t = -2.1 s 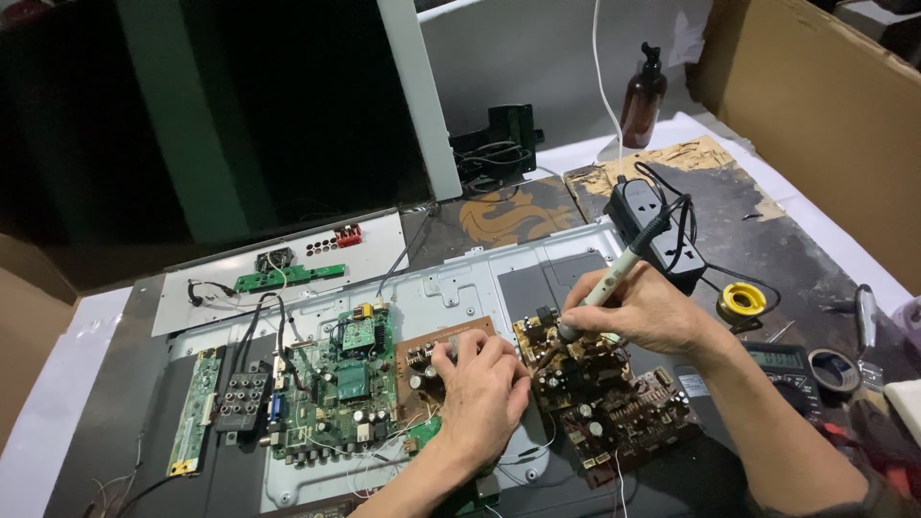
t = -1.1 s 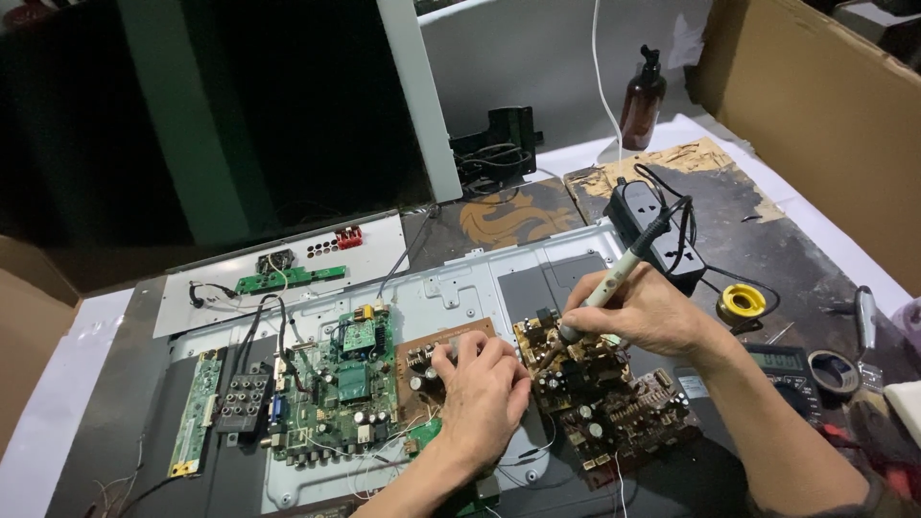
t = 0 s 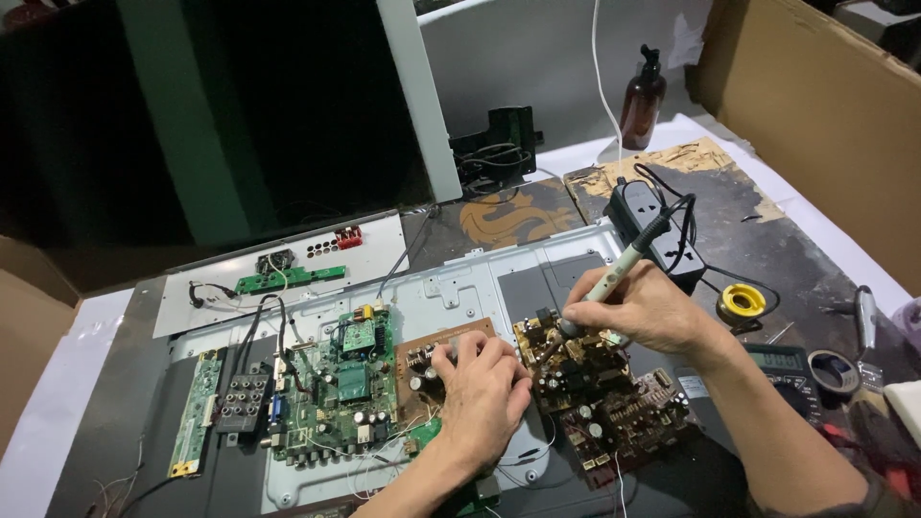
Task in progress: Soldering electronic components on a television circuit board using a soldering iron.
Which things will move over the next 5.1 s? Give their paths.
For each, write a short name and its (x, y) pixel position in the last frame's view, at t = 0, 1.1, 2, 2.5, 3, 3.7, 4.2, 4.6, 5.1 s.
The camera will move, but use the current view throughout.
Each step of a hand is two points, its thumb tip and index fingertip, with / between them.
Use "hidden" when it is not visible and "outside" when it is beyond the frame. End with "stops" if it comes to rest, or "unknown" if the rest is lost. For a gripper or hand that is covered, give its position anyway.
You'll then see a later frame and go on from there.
soldering iron with pale handle: (612, 278) (610, 279) (610, 280) (611, 277) (609, 279) (644, 305) (651, 324) (643, 298) (644, 298)
right hand: (564, 314)/(567, 326) (565, 318)/(565, 328) (564, 321)/(565, 332) (565, 318)/(564, 326) (563, 322)/(566, 332) (601, 324)/(591, 327) (608, 327)/(601, 338) (597, 315)/(595, 328) (598, 316)/(596, 327)

